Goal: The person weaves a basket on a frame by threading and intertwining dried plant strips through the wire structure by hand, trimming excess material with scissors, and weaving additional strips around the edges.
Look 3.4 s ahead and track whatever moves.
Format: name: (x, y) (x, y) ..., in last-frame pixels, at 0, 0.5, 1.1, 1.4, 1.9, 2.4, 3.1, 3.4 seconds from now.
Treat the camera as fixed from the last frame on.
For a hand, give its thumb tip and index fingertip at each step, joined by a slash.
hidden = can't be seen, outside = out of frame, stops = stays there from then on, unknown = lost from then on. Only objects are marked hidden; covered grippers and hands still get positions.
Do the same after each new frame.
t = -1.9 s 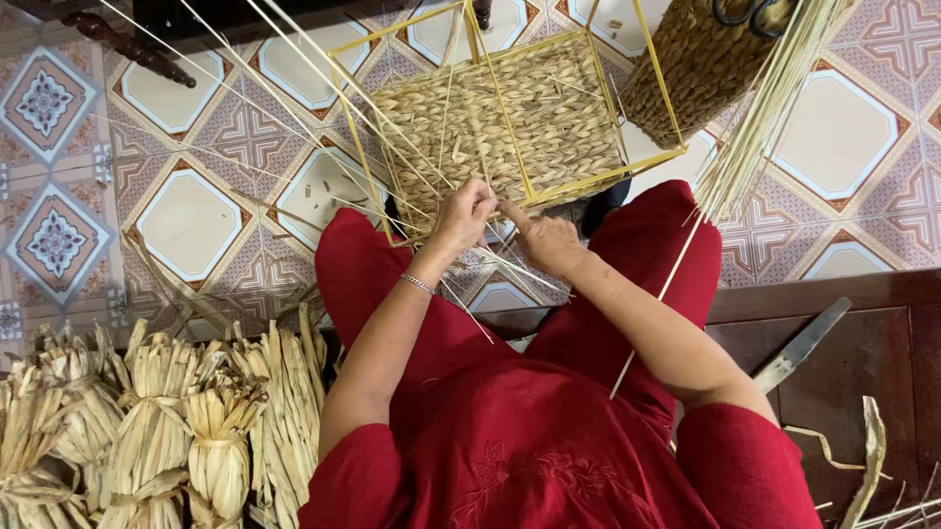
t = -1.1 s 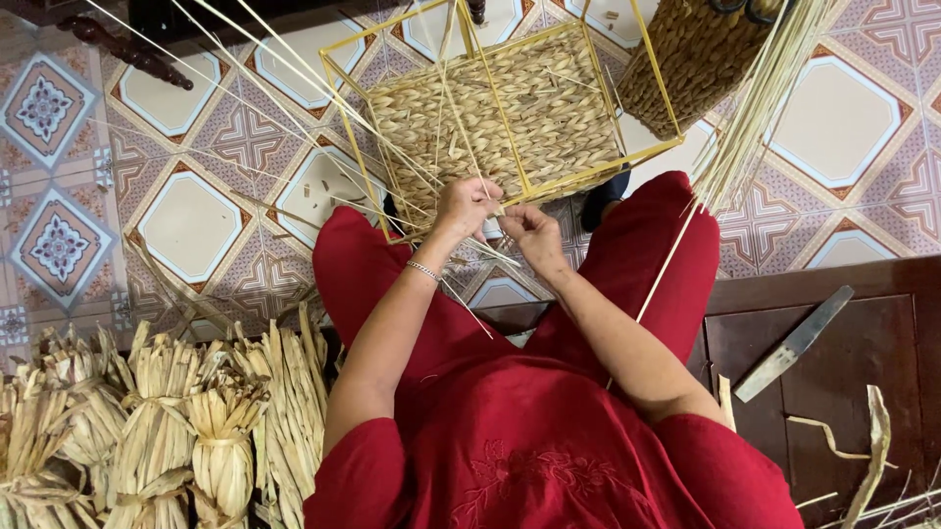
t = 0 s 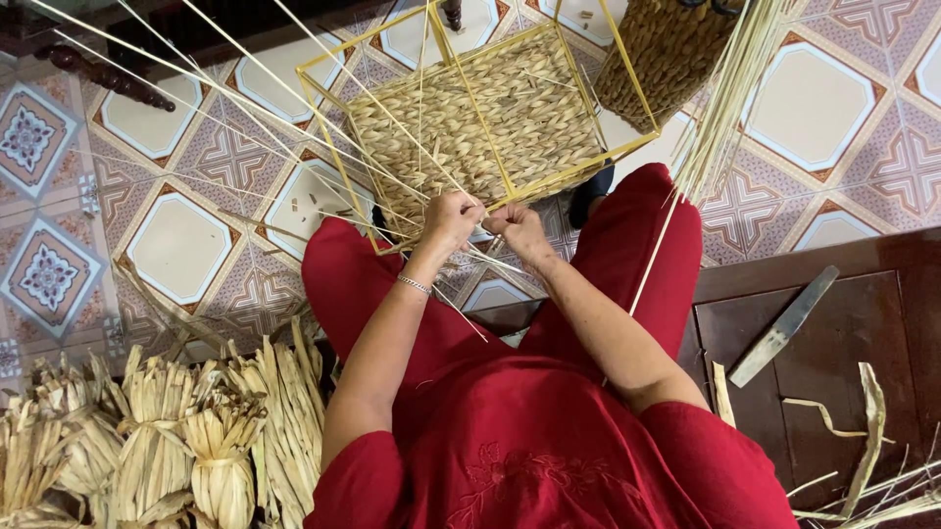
yellow wire basket frame with thin sticks attached: (475, 110) (477, 100) (495, 76) (483, 87) (481, 106) (486, 103) (500, 108) (497, 109)
bundle of thin pale sticks: (738, 85) (738, 85) (738, 85) (738, 85) (738, 85) (756, 93) outside (875, 338)
left hand: (482, 206)/(482, 209) (485, 200)/(486, 202) (496, 195)/(497, 188) (492, 211)/(493, 196) (490, 217)/(497, 207) (491, 221)/(496, 214) (498, 217)/(501, 207) (497, 218)/(499, 207)
right hand: (489, 223)/(491, 222) (493, 230)/(503, 218) (897, 337)/(878, 335) (828, 342)/(814, 342) (726, 195)/(749, 176) (707, 107)/(789, 80) (831, 415)/(825, 424) (790, 415)/(785, 431)

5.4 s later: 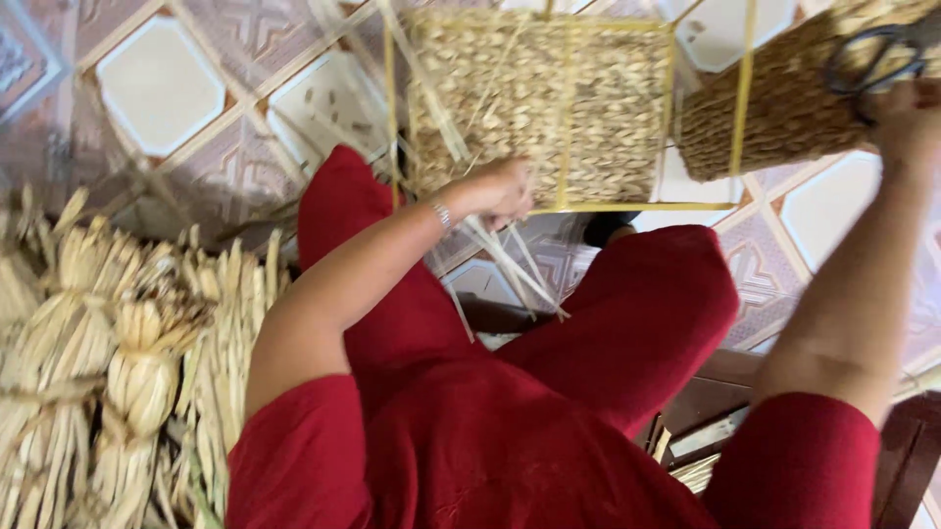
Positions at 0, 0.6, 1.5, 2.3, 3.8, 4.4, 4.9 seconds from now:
yellow wire basket frame with thin sticks attached: (566, 96) (554, 75) (553, 85) (561, 90) (581, 81) (582, 88) (594, 85)
black scissors: (890, 51) (906, 25) (491, 292) (474, 277) (618, 284) outside outside
left hand: (523, 201)/(516, 205) (520, 208)/(517, 208) (522, 204)/(522, 199) (525, 207)/(522, 201) (543, 204)/(540, 202) (538, 211)/(537, 214) (552, 207)/(551, 209)
right hand: (904, 89)/(919, 75) (858, 58)/(932, 45) (513, 320)/(525, 279) (486, 295)/(496, 253) (610, 291)/(607, 272) (904, 112)/outside (609, 211)/(612, 204)

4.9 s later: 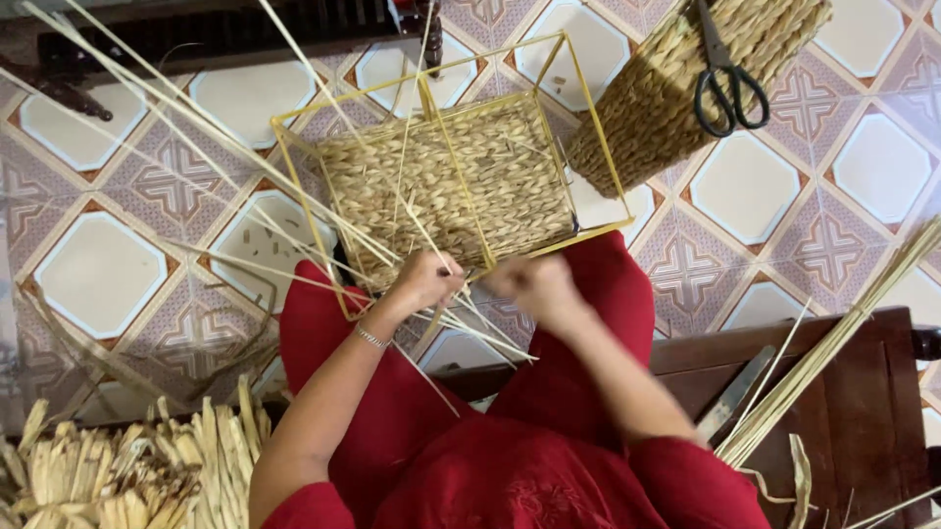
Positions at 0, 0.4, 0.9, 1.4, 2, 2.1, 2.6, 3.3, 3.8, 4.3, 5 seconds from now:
dried plant weaving strip: hidden (467, 294) (481, 313) (483, 364) (483, 344) (480, 343) (485, 335) (471, 330) (488, 266) (492, 157) (457, 203)
right hand: (506, 270)/(507, 263) (455, 300)/(464, 295) (511, 286)/(509, 286) (474, 314)/(469, 320) (464, 299)/(461, 308) (462, 298)/(461, 308) (468, 293)/(461, 301) (464, 305)/(454, 305) (499, 256)/(508, 250) (466, 224)/(459, 216) (482, 292)/(477, 278)

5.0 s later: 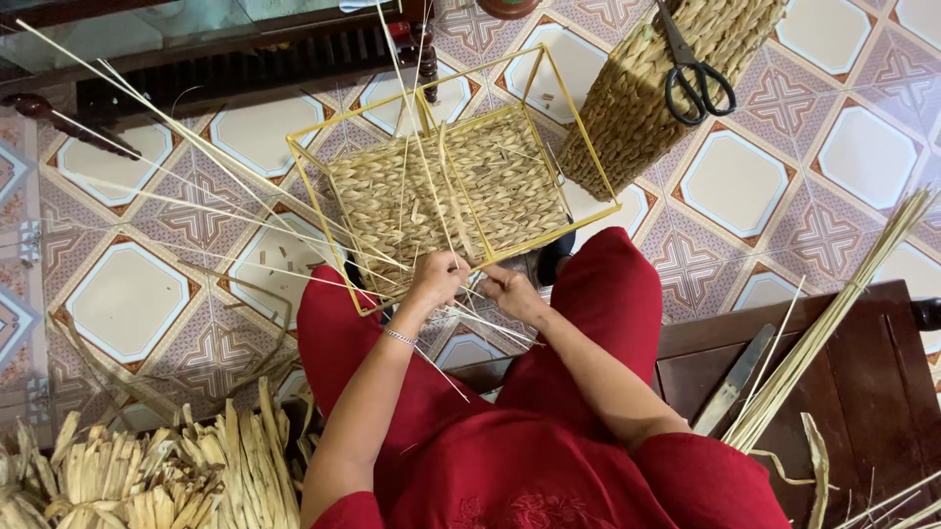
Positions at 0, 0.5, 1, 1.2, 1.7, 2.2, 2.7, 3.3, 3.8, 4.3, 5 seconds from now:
yellow wire basket frame with thin sticks attached: (453, 176) (449, 165) (443, 173) (437, 168) (424, 170) (432, 172) (407, 166) (361, 182) (378, 212) (361, 208) (345, 214)
dried plant weaving strip: (453, 198) (481, 282) (472, 288) (462, 303) (437, 240) (458, 212) hidden hidden (406, 244) (396, 240) (381, 235)
left hand: (466, 271)/(468, 272) (464, 272)/(461, 263) (460, 274)/(454, 267) (449, 269)/(442, 267) (433, 271)/(431, 260) (437, 279)/(440, 277) (426, 272)/(424, 276) (407, 283)/(412, 283) (424, 301)/(433, 304) (408, 283)/(419, 286) (397, 290)/(408, 300)
right hand: (481, 284)/(476, 271) (490, 288)/(493, 283) (486, 293)/(486, 289) (482, 313)/(473, 307) (436, 224)/(444, 223) (552, 164)/(578, 146) (545, 149)/(549, 157) (491, 112)/(484, 104) (484, 127)/(488, 119) (427, 279)/(424, 276) (418, 291)/(413, 279)

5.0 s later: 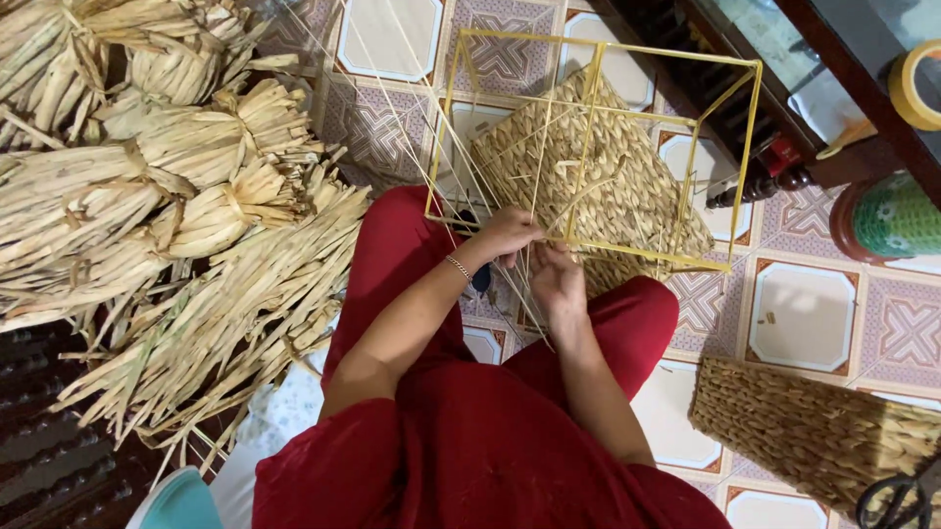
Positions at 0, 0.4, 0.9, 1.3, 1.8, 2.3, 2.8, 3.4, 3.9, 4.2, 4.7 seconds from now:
yellow wire basket frame with thin sticks attached: (591, 154) (594, 157) (599, 152) (609, 156) (603, 153) (603, 161) (600, 151) (624, 169) (621, 188) (614, 187) (619, 197)
dried plant weaving strip: (585, 194) (584, 197) (550, 265) (629, 246) (571, 157) (548, 251) (552, 248) hidden hidden hidden hidden
left hand: (542, 232)/(535, 245) (543, 234)/(533, 245) (541, 232)/(535, 233) (546, 240)/(545, 235) (543, 244)/(552, 231) (535, 247)/(547, 241) (545, 231)/(536, 235) (428, 254)/(431, 234) (355, 289)/(356, 279) (360, 291)/(360, 282) (369, 296)/(367, 284)
right hand: (548, 250)/(555, 240) (541, 251)/(540, 228) (552, 281)/(560, 288) (643, 197)/(617, 202) (603, 143)/(569, 163) (551, 257)/(549, 254) (552, 256)/(553, 254) (568, 261)/(570, 264) (568, 272)/(568, 278) stops

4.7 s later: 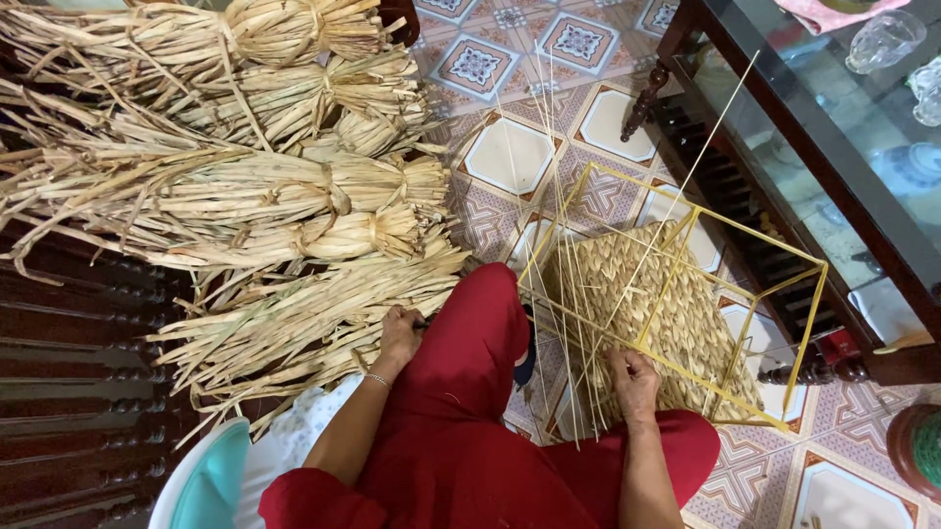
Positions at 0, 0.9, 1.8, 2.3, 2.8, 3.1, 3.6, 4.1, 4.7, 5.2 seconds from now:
yellow wire basket frame with thin sticks attached: (676, 294) (676, 297) (677, 298) (673, 296) (675, 295) (671, 301) (664, 306) (657, 293) (653, 284) (673, 300)
left hand: (421, 331)/(422, 320) (425, 329)/(425, 321) (447, 285)/(452, 280) (547, 257)/(525, 253) (574, 281)/(560, 238) (514, 292)/(519, 256) (491, 291)/(487, 274) (503, 289)/(501, 275) (517, 241)/(524, 250) (538, 242)/(536, 261)
right hand: (613, 353)/(609, 355) (614, 357)/(608, 358) (611, 359)/(614, 356) (604, 358)/(608, 357) (603, 358)/(605, 360) (605, 360)/(609, 361) (603, 360)/(605, 362) (603, 362)/(606, 366) (590, 382)/(595, 383) (593, 391)/(597, 393)

